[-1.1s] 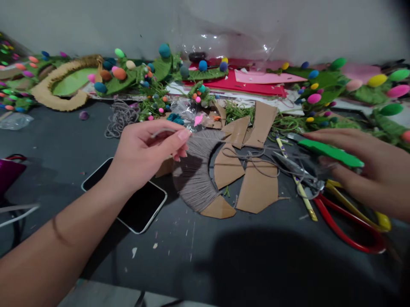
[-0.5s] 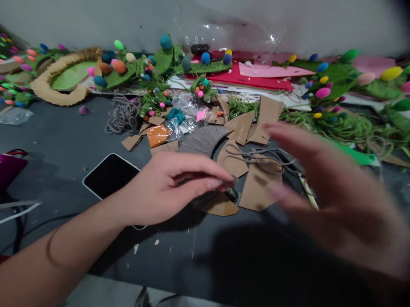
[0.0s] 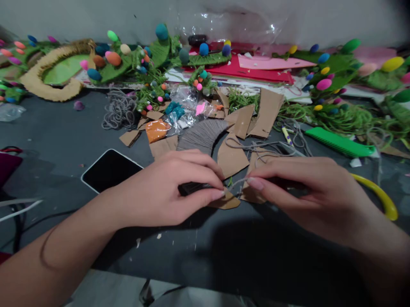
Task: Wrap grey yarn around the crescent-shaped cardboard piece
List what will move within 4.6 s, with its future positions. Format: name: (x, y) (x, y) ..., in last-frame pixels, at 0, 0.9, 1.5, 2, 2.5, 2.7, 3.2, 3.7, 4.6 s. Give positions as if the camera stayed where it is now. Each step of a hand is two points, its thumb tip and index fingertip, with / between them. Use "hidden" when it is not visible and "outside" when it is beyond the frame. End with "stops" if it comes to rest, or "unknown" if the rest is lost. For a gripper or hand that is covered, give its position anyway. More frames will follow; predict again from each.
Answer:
yarn-wrapped cardboard crescent: (193, 152) (195, 171) (186, 130) (221, 69) (166, 135) (165, 164) (180, 178) (207, 121) (180, 206)
grey yarn strand: (259, 152) (262, 154) (264, 151) (288, 138) (269, 147) (261, 148) (257, 151) (283, 146) (263, 167)
left hand: (219, 189)/(224, 193) (210, 196)/(213, 165) (206, 172)/(210, 172) (223, 172)/(209, 182) (205, 175)/(226, 154) (217, 188)/(215, 179) (206, 178)/(208, 170) unknown
right hand: (251, 185)/(250, 189) (223, 202)/(226, 188) (233, 193)/(236, 190) (257, 159)/(259, 160) (242, 182)/(243, 178) (232, 186)/(234, 186) (248, 189)/(226, 175) (269, 141)/(259, 169) (263, 186)/(248, 185)

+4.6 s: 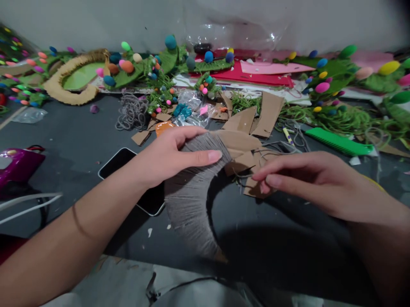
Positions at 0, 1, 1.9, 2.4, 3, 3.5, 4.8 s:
yarn-wrapped cardboard crescent: (188, 198) (182, 220) (201, 204) (202, 197) (199, 198) (199, 198) (197, 192)
grey yarn strand: (264, 162) (249, 151) (267, 157) (261, 153) (256, 162) (261, 160) (266, 154)
left hand: (220, 159)/(222, 151) (227, 172)/(228, 166) (234, 166)/(230, 154) (233, 167)/(230, 151) (229, 169)/(230, 150) (228, 170)/(229, 152) (211, 149)/(224, 135)
right hand: (264, 178)/(251, 179) (259, 166)/(252, 159) (239, 174)/(250, 181) (239, 169)/(241, 175) (251, 191)/(243, 178) (248, 191)/(250, 197) (277, 151)/(281, 147)

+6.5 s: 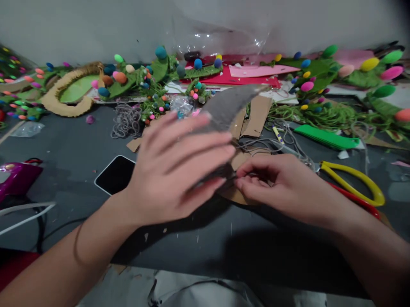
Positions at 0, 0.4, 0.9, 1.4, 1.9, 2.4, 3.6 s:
yarn-wrapped cardboard crescent: (208, 141) (185, 162) (186, 165) (187, 168) (191, 173) (185, 167) (178, 177)
grey yarn strand: (259, 151) (250, 152) (243, 153) (244, 153) (246, 153) (250, 153) (240, 149)
left hand: (215, 180)/(234, 152) (230, 205)/(218, 193) (227, 198)/(215, 189) (234, 206)/(215, 191) (229, 207)/(218, 199) (211, 152)/(200, 166) (220, 181)/(204, 186)
right hand: (238, 188)/(240, 190) (232, 197)/(233, 201) (242, 195)/(240, 198) (235, 195)/(233, 199) (232, 193)/(232, 193) (223, 183)/(222, 188) (233, 190)/(223, 186)

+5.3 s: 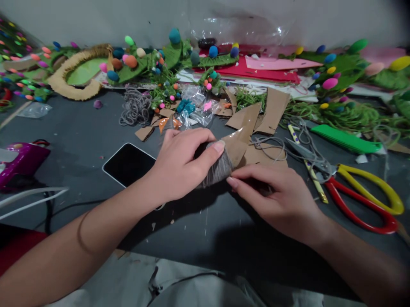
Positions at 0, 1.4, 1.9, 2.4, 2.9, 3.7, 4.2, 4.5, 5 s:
yarn-wrapped cardboard crescent: (195, 160) (205, 192) (194, 161) (186, 169) (193, 181) (194, 163) (186, 162) (186, 164) (194, 187)
grey yarn strand: (267, 150) (257, 145) (266, 152) (260, 148) (256, 145) (267, 151) (263, 151) (264, 151) (261, 148)
left hand: (224, 144)/(212, 158) (241, 198)/(232, 201) (219, 142)/(213, 155) (224, 157)/(214, 164) (235, 185)/(222, 193) (222, 138)/(213, 152) (223, 144)/(207, 158) (223, 148)/(210, 159) (234, 179)/(218, 193)
right hand: (233, 182)/(230, 185) (252, 185)/(253, 185) (235, 184)/(230, 187) (250, 190)/(242, 194) (246, 188)/(244, 190) (236, 180)/(234, 187) (244, 183)/(237, 183) (242, 184)/(234, 183) (246, 188)/(242, 186)

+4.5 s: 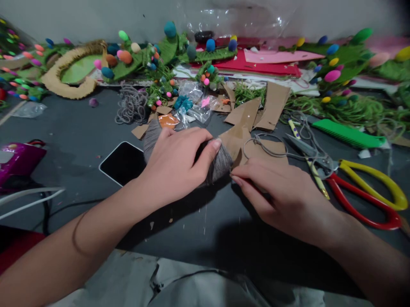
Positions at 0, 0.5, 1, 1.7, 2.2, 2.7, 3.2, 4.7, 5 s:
yarn-wrapped cardboard crescent: (183, 162) (191, 185) (198, 196) (184, 160) (178, 165) (190, 183) (200, 189) (204, 197) (182, 161)
grey yarn strand: (263, 148) (259, 144) (259, 142) (268, 147) (266, 148) (261, 141) (261, 141) (266, 142) (272, 147)
left hand: (220, 145)/(208, 157) (232, 177)/(216, 191) (238, 194)/(220, 206) (217, 138)/(203, 156) (220, 149)/(207, 160) (234, 179)/(221, 191) (238, 177)/(226, 190) (237, 173)/(225, 187) (220, 147)/(208, 159)
right hand: (240, 182)/(233, 181) (244, 186)/(241, 184) (242, 180)/(245, 181) (236, 179)/(231, 181) (236, 185)/(229, 187) (246, 177)/(244, 177) (245, 171)/(246, 177) (245, 175)/(246, 182) (237, 183)/(233, 182)

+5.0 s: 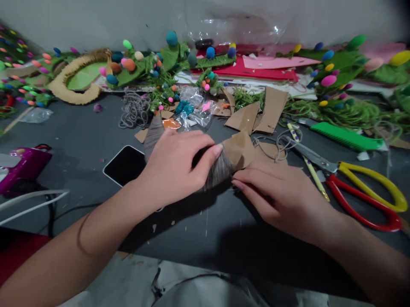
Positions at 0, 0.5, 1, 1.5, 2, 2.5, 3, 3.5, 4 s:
yarn-wrapped cardboard crescent: (184, 164) (193, 187) (186, 159) (188, 172) (201, 209) (177, 163) (189, 173) (200, 182) (189, 165)
grey yarn strand: (271, 150) (266, 146) (268, 147) (261, 147) (260, 154) (264, 149) (238, 171) (264, 190) (260, 164)
left hand: (220, 151)/(209, 162) (233, 192)/(219, 199) (220, 144)/(211, 155) (228, 169)/(217, 175) (234, 200)/(227, 205) (218, 149)/(206, 158) (226, 178)/(217, 182) (229, 162)/(223, 171) (224, 159)/(212, 168)
right hand: (238, 186)/(233, 185) (242, 186)/(243, 187) (237, 172)/(234, 177) (244, 180)/(238, 181) (240, 191)/(244, 196) (234, 179)/(230, 177) (240, 174)/(237, 173) (239, 169)/(241, 176) (255, 139)/(252, 148)

